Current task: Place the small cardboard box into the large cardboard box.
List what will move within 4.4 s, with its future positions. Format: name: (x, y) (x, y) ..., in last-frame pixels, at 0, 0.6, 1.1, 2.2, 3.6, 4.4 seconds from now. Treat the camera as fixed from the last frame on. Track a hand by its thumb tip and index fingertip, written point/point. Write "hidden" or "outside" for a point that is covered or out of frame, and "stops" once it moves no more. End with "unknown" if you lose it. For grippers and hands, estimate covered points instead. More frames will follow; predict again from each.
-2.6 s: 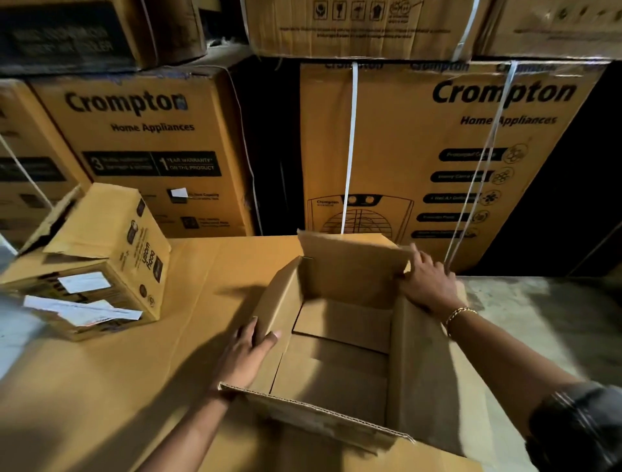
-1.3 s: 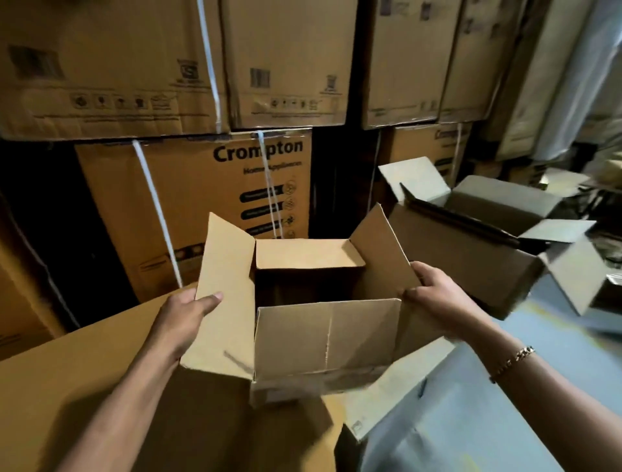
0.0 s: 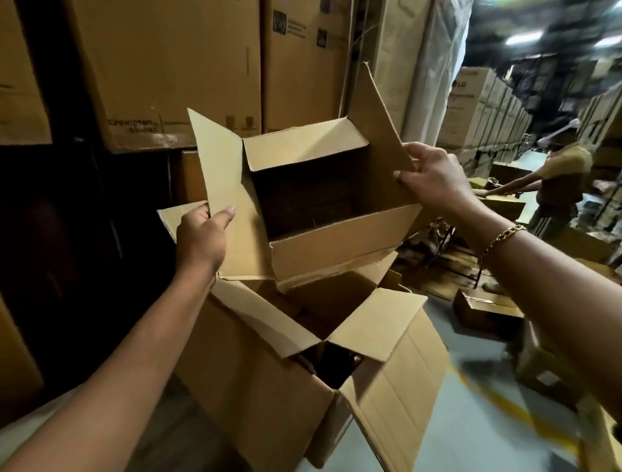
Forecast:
plain brown open cardboard box: (311, 204) (323, 250) (317, 289) (333, 290) (319, 284) (338, 276)
left hand: (233, 204)/(236, 215) (275, 253)/(274, 263) (282, 294)/(266, 289) (337, 302)/(306, 307) (332, 301)/(317, 289) (337, 290)/(309, 274)
right hand: (392, 170)/(393, 143) (356, 211)/(346, 200) (338, 262)/(329, 260) (350, 295)/(362, 295) (312, 264)/(301, 253) (350, 265)/(336, 249)

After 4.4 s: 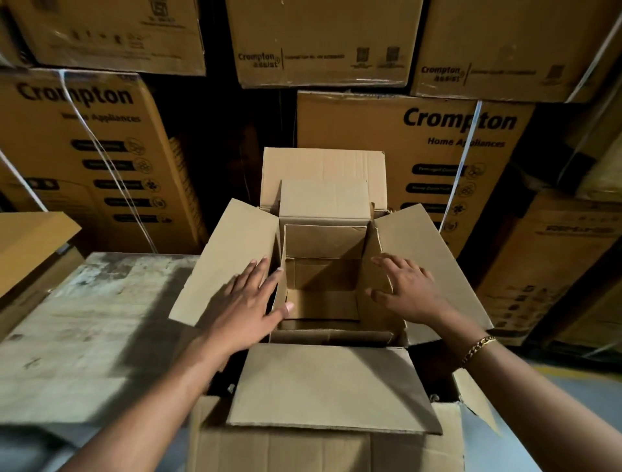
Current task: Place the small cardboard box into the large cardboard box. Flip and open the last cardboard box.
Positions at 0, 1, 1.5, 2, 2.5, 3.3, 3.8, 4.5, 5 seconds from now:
left hand: (292, 299)/(281, 261) outside outside outside outside outside outside outside outside
right hand: (365, 286)/(372, 255) outside outside outside outside outside outside outside outside

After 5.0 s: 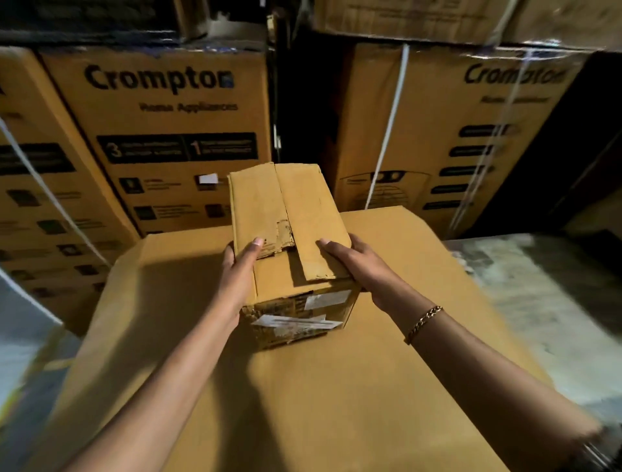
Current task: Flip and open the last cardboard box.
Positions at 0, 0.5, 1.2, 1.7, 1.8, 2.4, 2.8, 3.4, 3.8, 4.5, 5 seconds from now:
small yellow cardboard box with white labels: (292, 255) (532, 306) outside outside outside outside outside outside outside outside outside
left hand: (258, 237)/(228, 239) (570, 295)/(491, 277) outside outside outside outside outside outside outside outside outside
right hand: (324, 239)/(333, 236) outside outside outside outside outside outside outside outside outside outside

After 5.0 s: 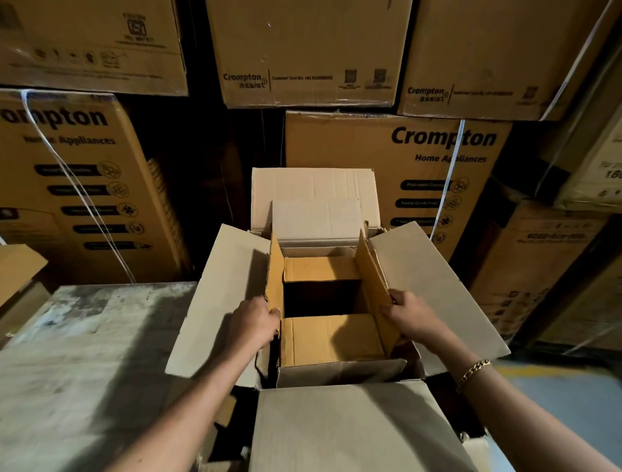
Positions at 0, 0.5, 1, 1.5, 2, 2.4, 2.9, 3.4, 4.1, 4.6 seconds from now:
small yellow cardboard box with white labels: (328, 309) (328, 309) (328, 309) (330, 311) (328, 324) (329, 315) (320, 315) (322, 314) (329, 315) (331, 302)
left hand: (278, 305)/(268, 317) (274, 304)/(263, 299) (266, 314)/(265, 294) (272, 318)/(266, 294) (319, 359)/(285, 318) (317, 341)/(287, 301) (312, 339)/(291, 300) (318, 340)/(294, 307) (324, 377)/(294, 323) (296, 327)/(293, 301)
right hand: (383, 307)/(380, 305) (396, 309)/(396, 302) (381, 319)/(386, 295) (349, 302)/(355, 315) (355, 386)/(350, 354) (329, 336)/(331, 307) (317, 273)/(322, 239) (310, 280)/(322, 242) (355, 339)/(376, 294) (372, 324)/(378, 288)

